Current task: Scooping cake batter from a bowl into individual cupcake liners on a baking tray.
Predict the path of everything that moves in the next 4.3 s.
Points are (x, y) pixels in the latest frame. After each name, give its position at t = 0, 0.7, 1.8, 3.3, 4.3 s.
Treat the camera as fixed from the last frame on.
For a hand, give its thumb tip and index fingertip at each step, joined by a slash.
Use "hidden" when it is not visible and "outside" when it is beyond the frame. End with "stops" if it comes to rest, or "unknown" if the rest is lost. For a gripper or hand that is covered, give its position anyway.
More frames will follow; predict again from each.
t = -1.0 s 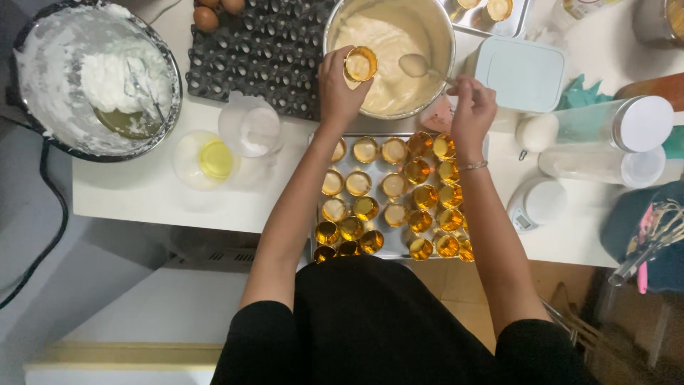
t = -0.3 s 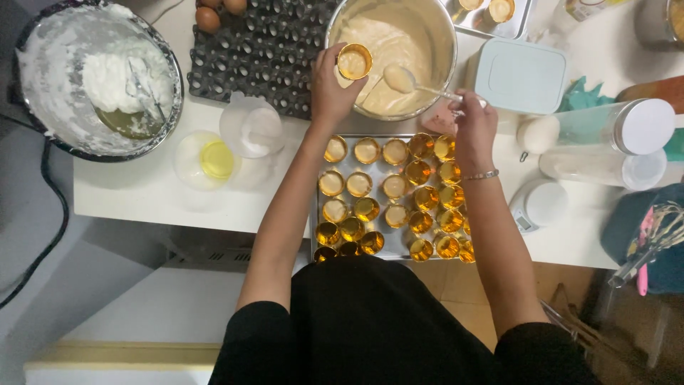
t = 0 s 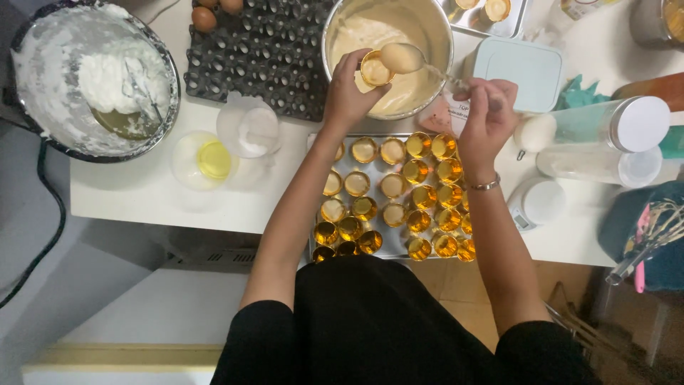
metal spoon: (427, 67) (422, 67) (447, 55) (434, 65) (405, 94)
gold foil cupcake liner: (375, 68) (382, 66) (390, 71) (398, 246) (398, 246)
gold foil cupcake liner: (419, 144) (419, 144) (419, 144) hidden (334, 102)
left hand: (388, 85)/(370, 51) (392, 85)/(376, 48) (397, 88)/(384, 52) (429, 159)/(428, 134) (356, 114)/(324, 87)
right hand: (481, 91)/(472, 84) (455, 110)/(452, 104) (489, 79)/(483, 74) (445, 82)/(442, 72) (449, 93)/(438, 95)

